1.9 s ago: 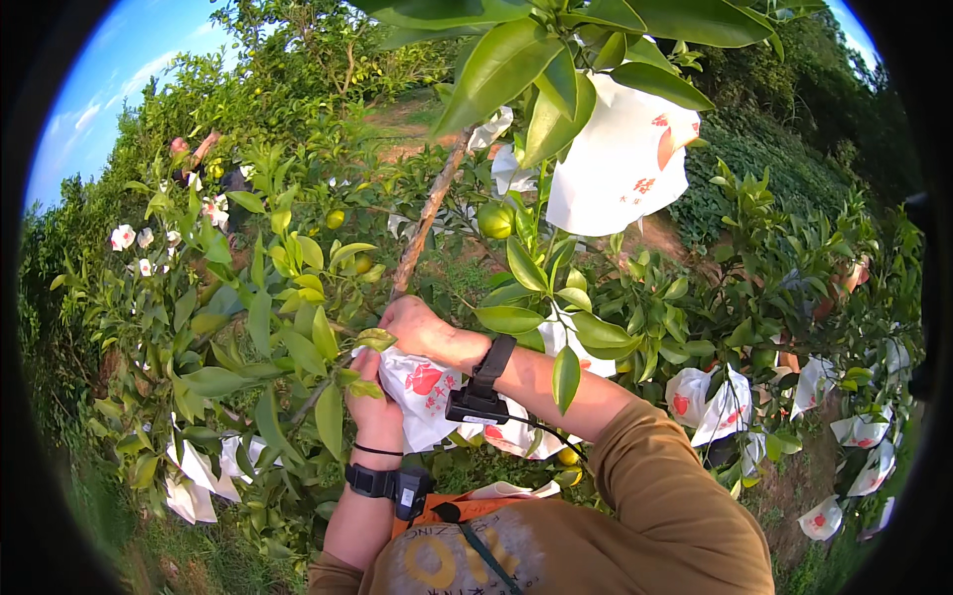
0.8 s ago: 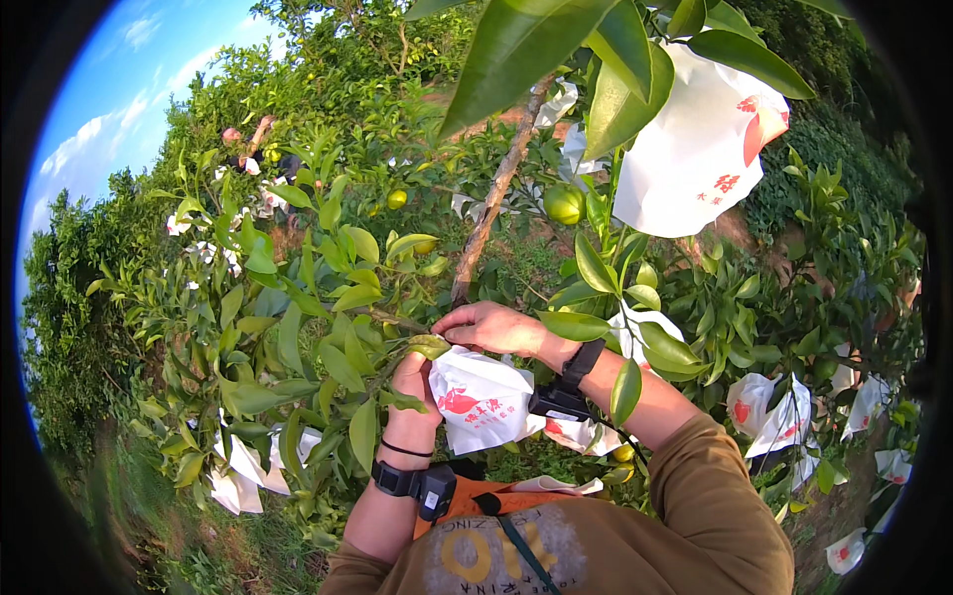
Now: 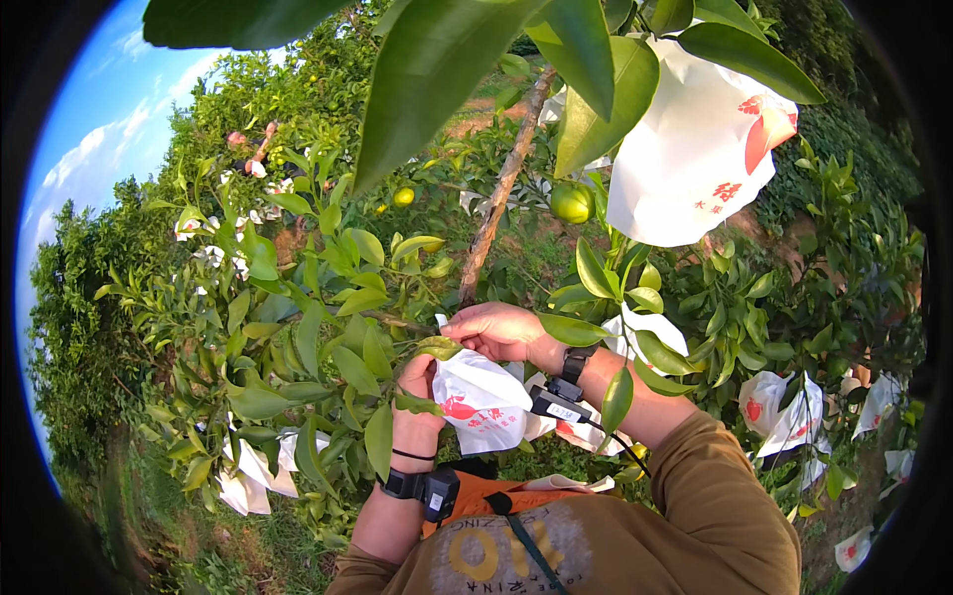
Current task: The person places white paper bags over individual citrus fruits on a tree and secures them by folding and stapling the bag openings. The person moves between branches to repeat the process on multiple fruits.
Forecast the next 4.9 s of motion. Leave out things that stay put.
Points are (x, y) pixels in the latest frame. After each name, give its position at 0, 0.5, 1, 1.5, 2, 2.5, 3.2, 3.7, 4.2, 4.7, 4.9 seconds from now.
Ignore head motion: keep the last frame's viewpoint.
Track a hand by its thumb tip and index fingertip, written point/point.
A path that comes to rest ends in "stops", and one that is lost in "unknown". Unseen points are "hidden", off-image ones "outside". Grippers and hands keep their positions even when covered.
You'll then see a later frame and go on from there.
left hand: (426, 344)/(446, 338) (429, 348)/(444, 345) (443, 352)/(440, 333) (439, 362)/(440, 348) (438, 344)/(448, 332) (437, 349)/(453, 341) (434, 351)/(448, 343) (432, 347)/(442, 338) (428, 355)/(441, 344) stops
right hand: (444, 328)/(448, 334) (453, 321)/(462, 325) (443, 336)/(450, 329) (420, 359)/(421, 352) (460, 326)/(467, 321) (449, 338)/(446, 346) (445, 332)/(447, 344) (443, 332)/(453, 330) (457, 354)/(458, 344) (456, 359)/(451, 346) (454, 365)/(456, 357)

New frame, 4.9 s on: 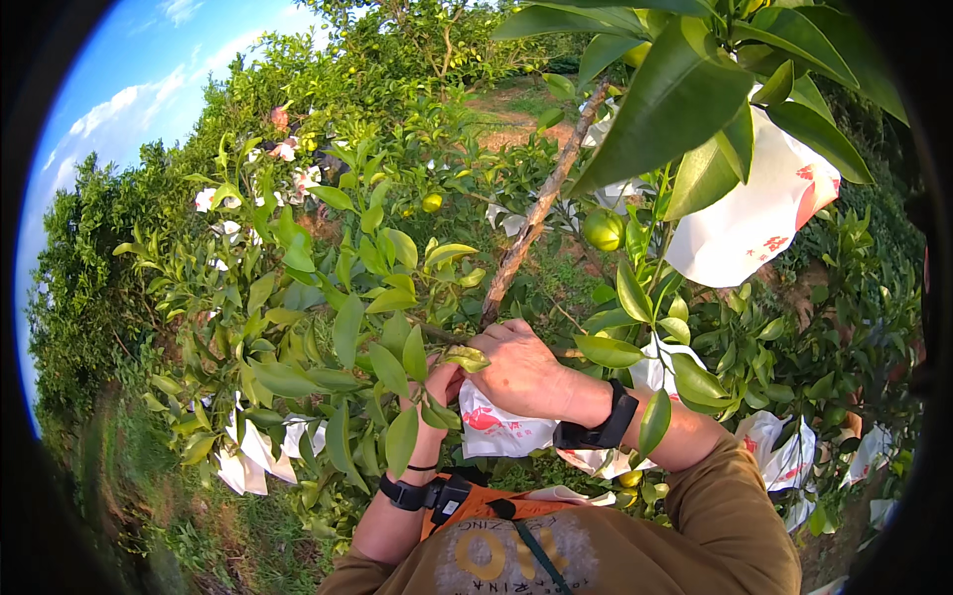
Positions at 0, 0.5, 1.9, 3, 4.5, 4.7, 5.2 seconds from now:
white paper bag with red print: (502, 419) (505, 413) (498, 421) (499, 410) (503, 398) stops
left hand: (450, 360)/(458, 353) (454, 359)/(459, 356) (457, 361)/(460, 354) (458, 344)/(472, 346) outside outside outside
right hand: (477, 374)/(480, 366) (480, 382)/(486, 358) (479, 391)/(485, 371) (541, 436)/(541, 397) outside outside outside

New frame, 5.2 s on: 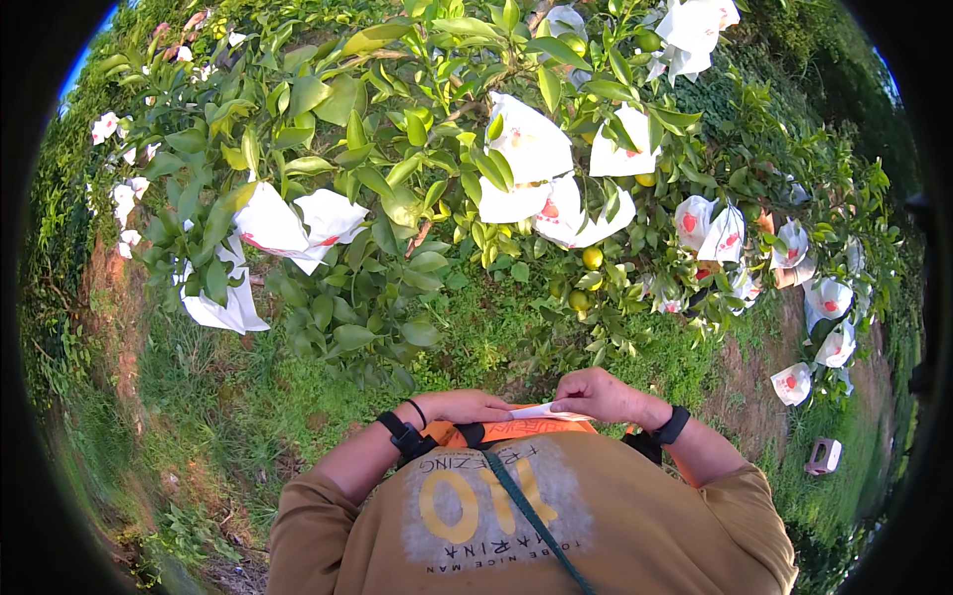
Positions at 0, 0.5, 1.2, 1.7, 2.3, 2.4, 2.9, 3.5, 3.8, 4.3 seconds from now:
white paper bag with red print: (545, 412) (573, 384) (471, 320) (434, 365) (420, 358) (419, 368) (430, 401) (501, 395) (503, 392) (462, 406)
left hand: (509, 417)/(515, 416) (483, 423)/(486, 424) (468, 385)/(484, 354) (402, 366)/(410, 353) (425, 392)/(419, 381) (421, 397)/(419, 390) (409, 421)/(409, 411) (363, 317)/(367, 314) (351, 315)/(359, 325) (326, 299)/(333, 311)
right hand: (555, 409)/(560, 407) (607, 338)/(614, 343) (488, 298)/(516, 312) (445, 334)/(460, 357) (419, 357)/(435, 373) (428, 376)/(431, 369) (474, 394)/(470, 391) (524, 375)/(525, 374) (531, 371)/(532, 371) (510, 392)/(510, 390)

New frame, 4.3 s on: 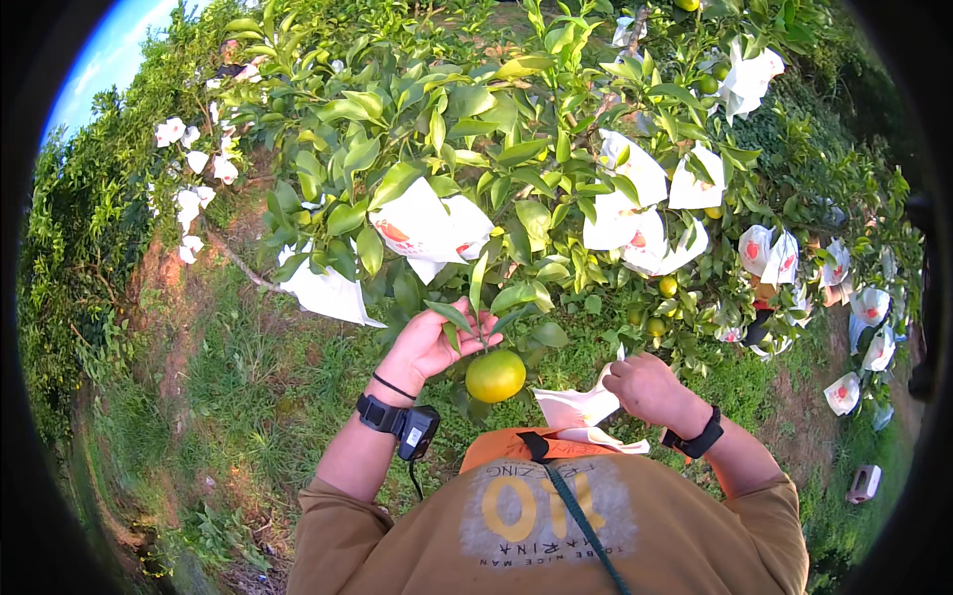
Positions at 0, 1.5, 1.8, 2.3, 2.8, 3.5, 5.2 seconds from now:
white paper bag with red print: (576, 406) (501, 445) (510, 442) (499, 434) (466, 419) (462, 404) (469, 397)
yellow-green citrus fruit: (496, 375) (527, 391) (523, 392) (500, 392) hidden hidden hidden
left hand: (461, 298)/(468, 309) (487, 349)/(504, 344) (487, 357)/(497, 350) (490, 360)/(493, 358) (471, 345)/(481, 343) (459, 361)/(462, 353) (448, 372)/(448, 369)
right hand: (621, 391)/(621, 389) (516, 422)/(519, 422) (539, 424)/(542, 420) (527, 408)/(530, 405) (493, 392)/(496, 390) (482, 393)/(483, 388) (498, 388)/(497, 386)

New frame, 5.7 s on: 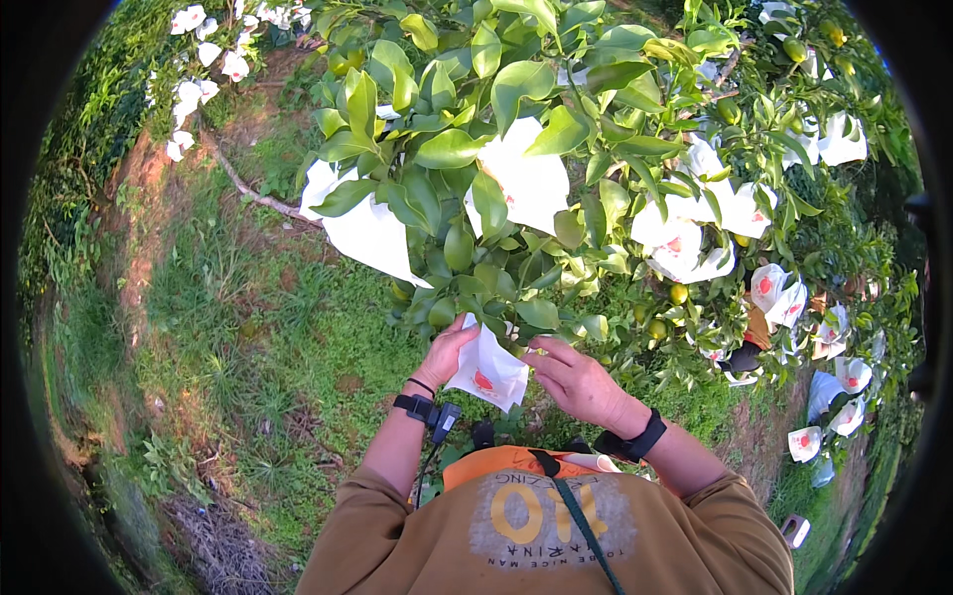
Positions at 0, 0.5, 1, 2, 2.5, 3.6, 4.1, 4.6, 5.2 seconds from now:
white paper bag with red print: (488, 369) (477, 363) (477, 368) (521, 357) (512, 353) (493, 350) (505, 355) stops
left hand: (472, 330)/(480, 314) (458, 321)/(467, 313) (463, 323)/(470, 311) (483, 343)/(483, 343) (467, 335)/(468, 327) (457, 319)/(459, 322) (464, 320)/(467, 323) (449, 321)/(454, 323) (461, 326)/(467, 326)
right hand: (546, 375)/(539, 363) (557, 324)/(535, 314) (600, 343)/(593, 337) (556, 342)/(554, 338) (542, 326)/(543, 324) (553, 330)/(540, 318) (556, 330)/(562, 327) (546, 373)/(548, 365) (535, 367)/(547, 365)

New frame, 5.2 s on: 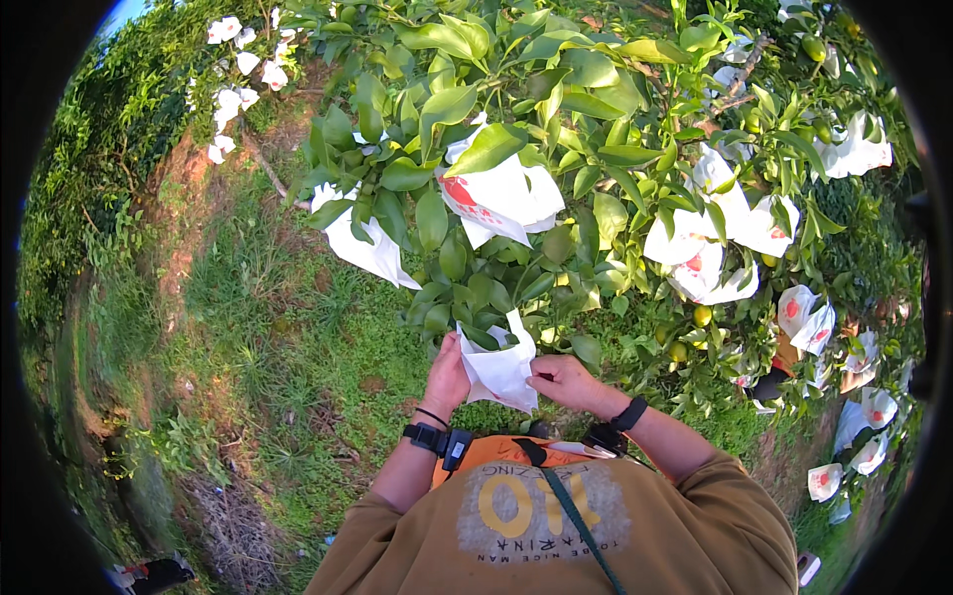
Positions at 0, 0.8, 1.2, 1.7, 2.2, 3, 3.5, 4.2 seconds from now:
white paper bag with red print: (499, 367) (509, 370) (518, 369) (515, 379) (520, 387) (526, 386) (530, 386) (515, 382)
left hand: (462, 336)/(468, 337) (469, 345)/(473, 338) (500, 366)/(505, 350) (501, 367)/(499, 349) (506, 365)/(511, 359) (511, 365)/(510, 349) (521, 380)/(512, 346) (513, 379)/(511, 352)
right hand: (529, 382)/(542, 381) (534, 356)/(543, 361) (552, 363)/(565, 372) (533, 368)/(534, 363) (542, 373)/(537, 367) (537, 373)/(538, 363) (576, 372)/(582, 350) (550, 400)/(544, 395)

